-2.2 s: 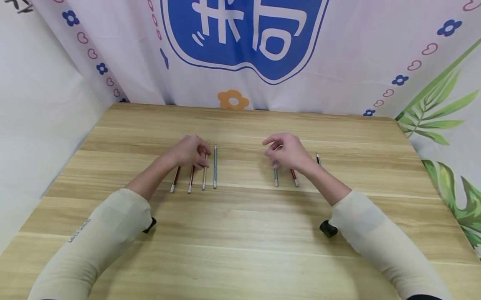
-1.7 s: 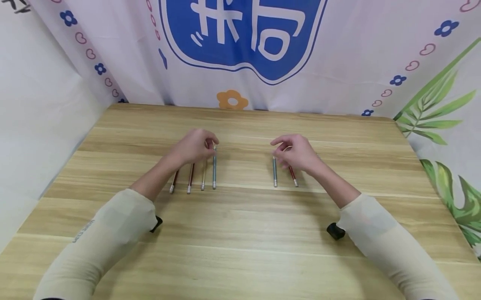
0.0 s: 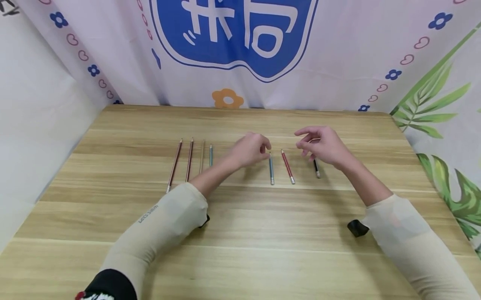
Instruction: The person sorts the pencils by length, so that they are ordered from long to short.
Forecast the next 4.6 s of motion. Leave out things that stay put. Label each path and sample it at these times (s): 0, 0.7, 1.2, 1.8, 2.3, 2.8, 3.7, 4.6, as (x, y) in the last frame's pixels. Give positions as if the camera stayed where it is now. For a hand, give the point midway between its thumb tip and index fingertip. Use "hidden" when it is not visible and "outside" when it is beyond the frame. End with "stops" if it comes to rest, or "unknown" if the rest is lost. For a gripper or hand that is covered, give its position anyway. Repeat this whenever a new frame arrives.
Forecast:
short red pencil: (288, 167) (288, 167) (288, 167) (291, 170) (292, 170) (289, 169) (286, 163) (274, 155)
left hand: (263, 153) (278, 158) (282, 159) (287, 164) (287, 162) (285, 162) (286, 158) (273, 150)
right hand: (289, 141) (294, 148) (296, 151) (296, 150) (299, 148) (299, 149) (299, 146) (294, 149)

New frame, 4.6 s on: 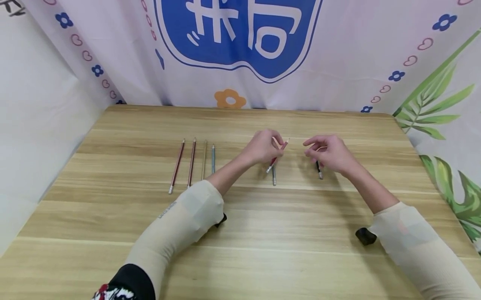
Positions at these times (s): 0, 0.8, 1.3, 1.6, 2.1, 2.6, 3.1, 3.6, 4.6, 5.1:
short red pencil: (277, 156) (263, 150) (251, 151) (244, 154) (235, 158) (228, 161) (225, 163) stops
left hand: (276, 150) (261, 146) (249, 148) (243, 150) (234, 152) (228, 156) (224, 161) stops
right hand: (297, 149) (291, 150) (290, 147) (286, 149) (281, 151) (274, 154) (269, 156) (266, 157) (261, 158) (262, 159)

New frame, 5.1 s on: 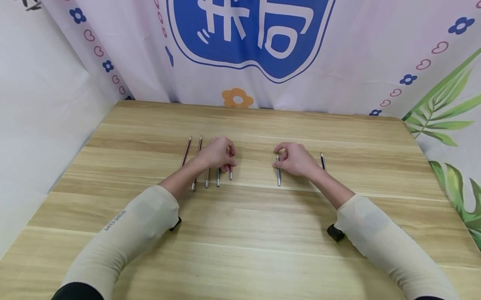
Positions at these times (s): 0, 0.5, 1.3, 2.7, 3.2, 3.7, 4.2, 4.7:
short light blue pencil: (278, 169) (279, 170) (280, 169) (267, 161) (263, 159) (262, 158) (258, 160) (252, 161)
right hand: (268, 158) (268, 159) (269, 160) (257, 153) (252, 153) (250, 153) (246, 154) (241, 154)

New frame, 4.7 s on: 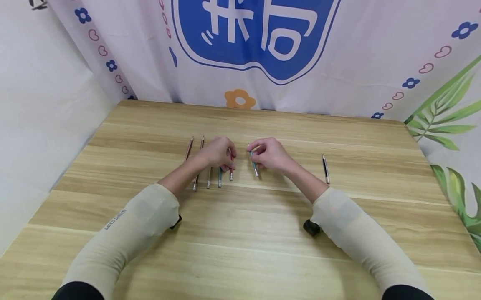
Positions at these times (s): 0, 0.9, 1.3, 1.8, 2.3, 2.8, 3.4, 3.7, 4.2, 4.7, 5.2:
short light blue pencil: (254, 163) (253, 164) (250, 165) (244, 165) stops
right hand: (243, 155) (241, 157) (239, 157) (234, 158) (233, 157) (232, 158) (232, 160) (232, 160) (232, 160) (233, 158) (239, 156)

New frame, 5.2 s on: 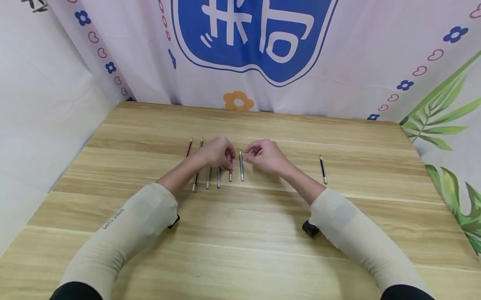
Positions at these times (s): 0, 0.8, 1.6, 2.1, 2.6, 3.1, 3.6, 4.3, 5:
left hand: (228, 163) (227, 162) (237, 154) (239, 156) (238, 160) stops
right hand: (238, 156) (254, 155) (268, 157) (278, 158) (289, 157) (306, 154) (313, 155) (312, 162) (311, 162)

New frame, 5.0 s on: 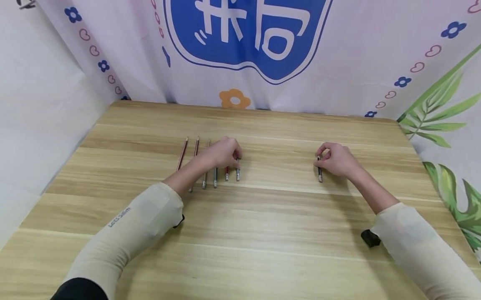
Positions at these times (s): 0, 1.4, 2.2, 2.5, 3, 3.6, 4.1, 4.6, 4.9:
short black pencil: (319, 168) (320, 170) (305, 168) (300, 166) (291, 166) (287, 165) (283, 164) (279, 163) (278, 163)
right hand: (308, 160) (307, 160) (294, 156) (289, 155) (281, 155) (277, 155) (274, 154) (270, 154) (268, 154)

